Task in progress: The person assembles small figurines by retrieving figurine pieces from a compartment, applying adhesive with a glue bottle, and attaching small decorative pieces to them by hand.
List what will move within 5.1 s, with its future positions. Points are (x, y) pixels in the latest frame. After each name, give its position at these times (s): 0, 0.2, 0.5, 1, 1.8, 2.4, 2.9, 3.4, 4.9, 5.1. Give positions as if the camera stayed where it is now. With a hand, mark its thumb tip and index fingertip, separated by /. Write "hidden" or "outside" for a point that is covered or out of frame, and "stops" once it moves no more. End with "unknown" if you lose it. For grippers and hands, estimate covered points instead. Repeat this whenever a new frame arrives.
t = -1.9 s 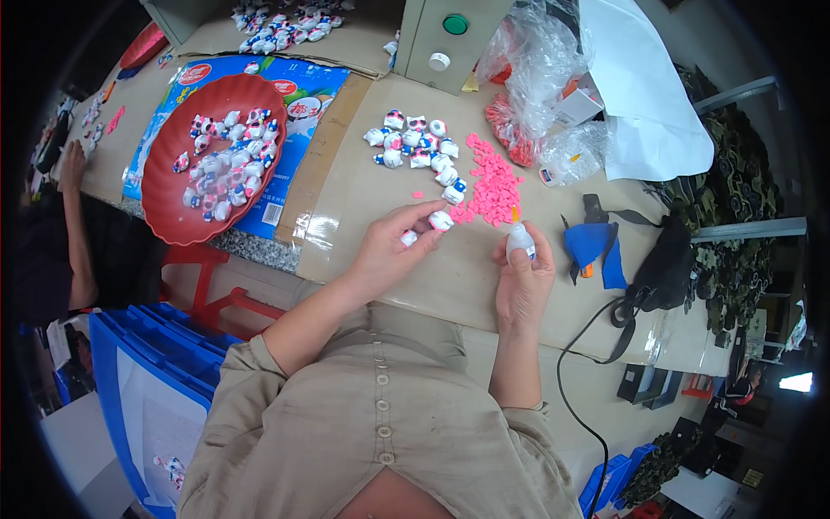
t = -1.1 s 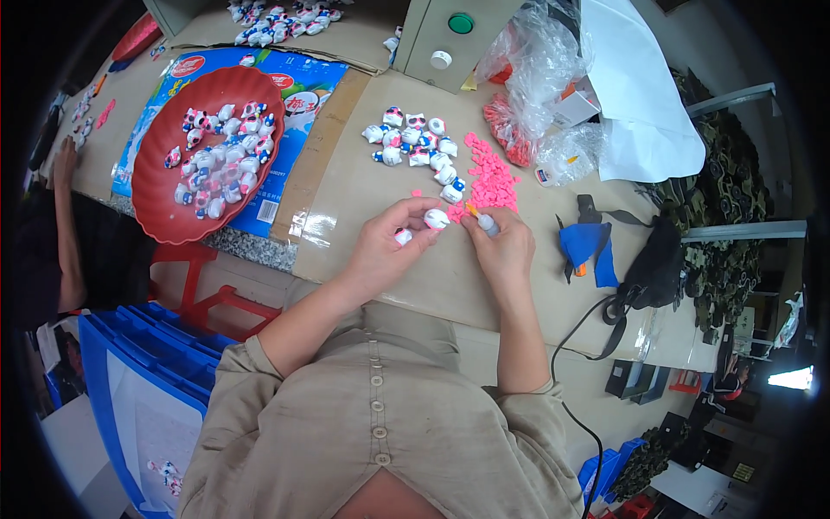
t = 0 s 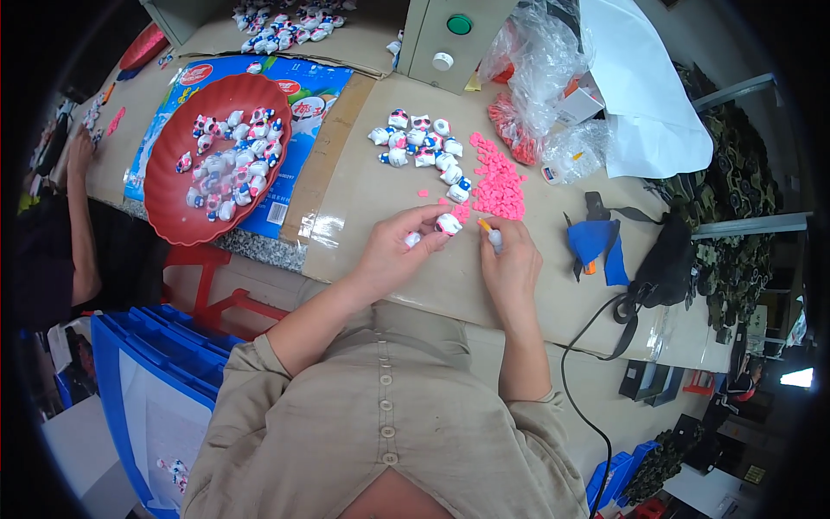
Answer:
glue bottle with yellow nozzle: (494, 239) (518, 238) (493, 232) (496, 253) (490, 252) (488, 262) (491, 262) (545, 255) (500, 263) (494, 262)
small pink decorative piece: hidden hidden hidden (460, 242) (457, 242) (456, 242) (465, 238) hidden (527, 247) (527, 247)
right hand: (493, 234)/(496, 224) (497, 229)/(502, 224) (487, 228)/(496, 221) (466, 245)/(469, 239) (462, 240)/(462, 233) (460, 250)/(463, 235) (464, 249)/(472, 238) (528, 244)/(535, 241) (479, 250)/(475, 241) (467, 249)/(472, 239)

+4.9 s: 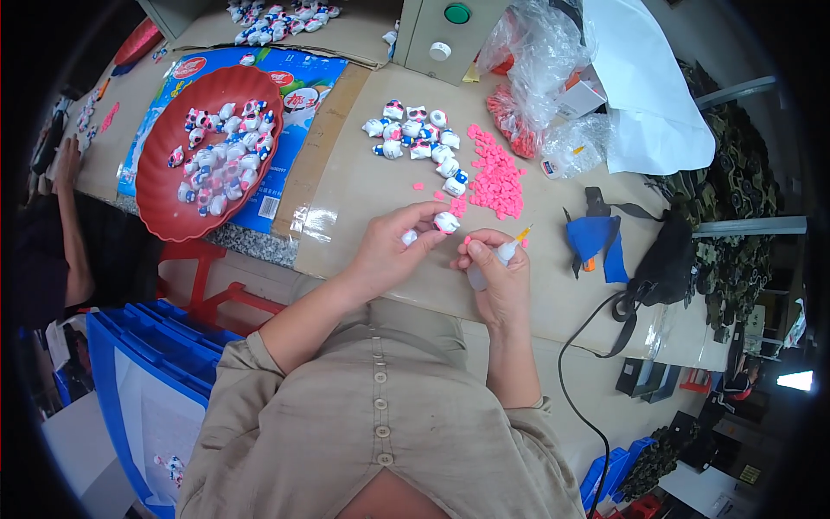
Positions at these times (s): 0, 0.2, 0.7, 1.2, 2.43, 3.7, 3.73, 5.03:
glue bottle with yellow nozzle: (497, 258) (490, 257) (487, 256) (489, 251) (478, 256) (487, 257) (488, 257) (503, 254)
white cat figurine: (446, 222) (446, 225) (447, 229) (447, 231) (437, 230) (450, 227) (451, 226) (471, 223)
white cat figurine: (409, 237) (409, 239) (412, 243) (413, 245) (408, 240) (415, 237) (416, 236) (419, 223)
small pink decorative piece: (468, 240) (455, 239) (450, 239) hidden (439, 237) (453, 233) (453, 233) (471, 224)
left hand: (442, 237)/(447, 211) (442, 239)/(448, 212) (438, 242)/(449, 214) (442, 244)/(452, 216) (430, 240)/(443, 223) (444, 242)/(454, 209) (445, 241)/(454, 209) (455, 230)/(484, 211)
right hand: (475, 245)/(472, 236) (463, 244)/(468, 234) (458, 243)/(463, 230) (458, 240)/(458, 231) (450, 244)/(449, 235) (460, 241)/(462, 231) (460, 242)/(463, 230) (472, 238)/(488, 214)

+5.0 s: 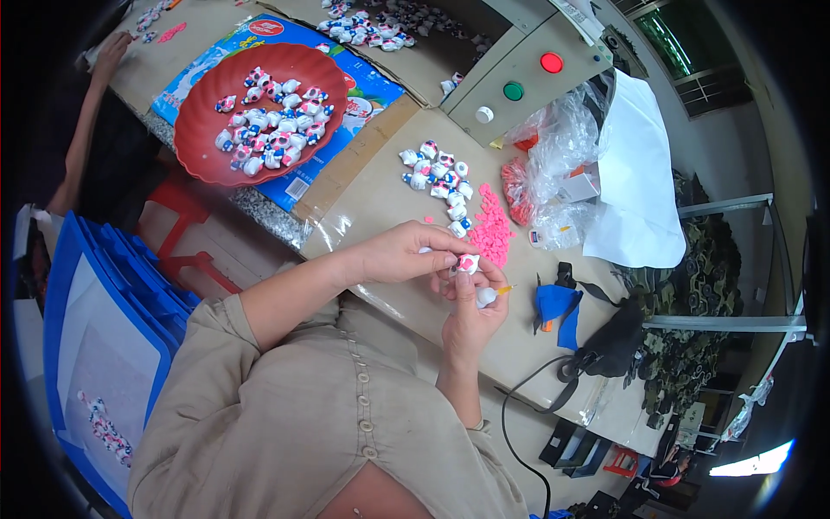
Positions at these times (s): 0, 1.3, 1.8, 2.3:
glue bottle with yellow nozzle: (485, 297) (432, 232) (428, 227) (430, 233)
white cat figurine: (467, 263) (398, 202) (395, 200) (396, 207)
white cat figurine: (425, 250) (363, 207) (363, 205) (362, 212)
small pink decorative piece: (467, 265) (404, 208) (401, 205) (398, 212)
left hand: (455, 265)/(481, 257) (397, 222)/(395, 191) (396, 216)/(399, 192) (393, 221)/(401, 197)
right hand: (464, 276)/(481, 261) (410, 215)/(410, 199) (404, 214)/(409, 198) (403, 220)/(409, 205)

